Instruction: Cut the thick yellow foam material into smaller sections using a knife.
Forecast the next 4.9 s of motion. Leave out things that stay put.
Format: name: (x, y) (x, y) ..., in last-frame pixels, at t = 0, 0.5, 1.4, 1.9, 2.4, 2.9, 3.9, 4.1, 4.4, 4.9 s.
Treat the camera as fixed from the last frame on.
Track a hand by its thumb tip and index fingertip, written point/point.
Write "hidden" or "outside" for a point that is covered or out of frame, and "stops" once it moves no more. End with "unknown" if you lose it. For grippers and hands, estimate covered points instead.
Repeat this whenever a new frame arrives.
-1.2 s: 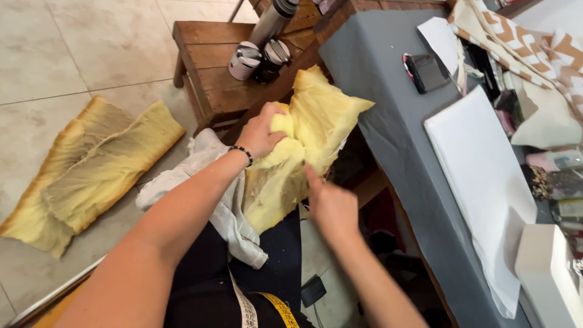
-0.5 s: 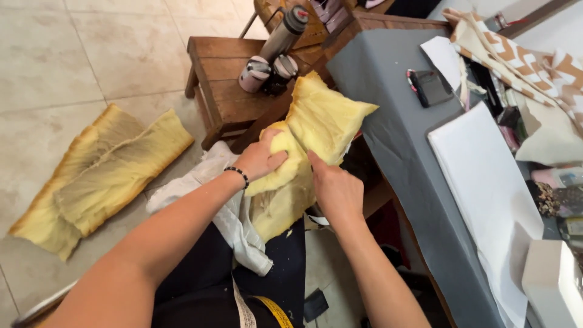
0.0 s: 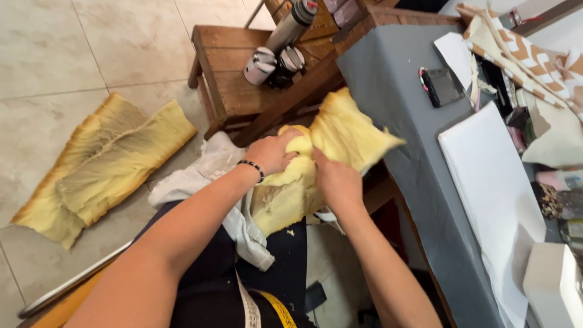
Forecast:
thick yellow foam piece: (310, 159) (320, 171) (314, 162) (304, 168) (303, 164) (302, 168) (317, 170) (304, 157) (299, 153) (289, 160)
long metal knife: (312, 153) (316, 226) (338, 148) (330, 145) (308, 166) (305, 176) (357, 167) (344, 148) (318, 155) (315, 159)
left hand: (295, 154)/(299, 135) (301, 162)/(307, 138) (290, 168)/(308, 156) (285, 187)/(290, 175) (286, 177)/(288, 174) (284, 173)/(286, 171) (299, 149)/(312, 148) (280, 135)/(295, 123) (274, 147)/(286, 133) (274, 173)/(271, 167)
right hand: (320, 169)/(312, 154) (322, 271)/(323, 240) (337, 172)/(343, 151) (326, 176)/(338, 160) (324, 190)/(316, 175) (319, 197)/(311, 191) (353, 206)/(359, 185) (345, 186)/(349, 168) (321, 183)/(322, 166) (318, 188)/(322, 168)

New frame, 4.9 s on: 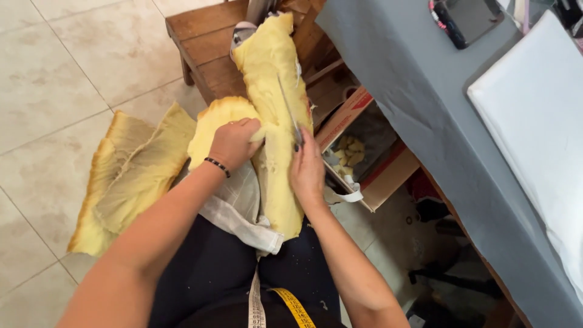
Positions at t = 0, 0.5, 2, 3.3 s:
thick yellow foam piece: (271, 123) (270, 126) (281, 126) (287, 116)
long metal knife: (291, 115) (280, 154) (322, 170) (318, 130)
left hand: (259, 139)/(254, 134) (258, 132)/(255, 128) (258, 134)/(262, 124) (257, 105)/(270, 72)
right hand: (300, 146)/(300, 123) (295, 187)/(286, 167) (334, 207)/(334, 193) (302, 175)/(321, 147)

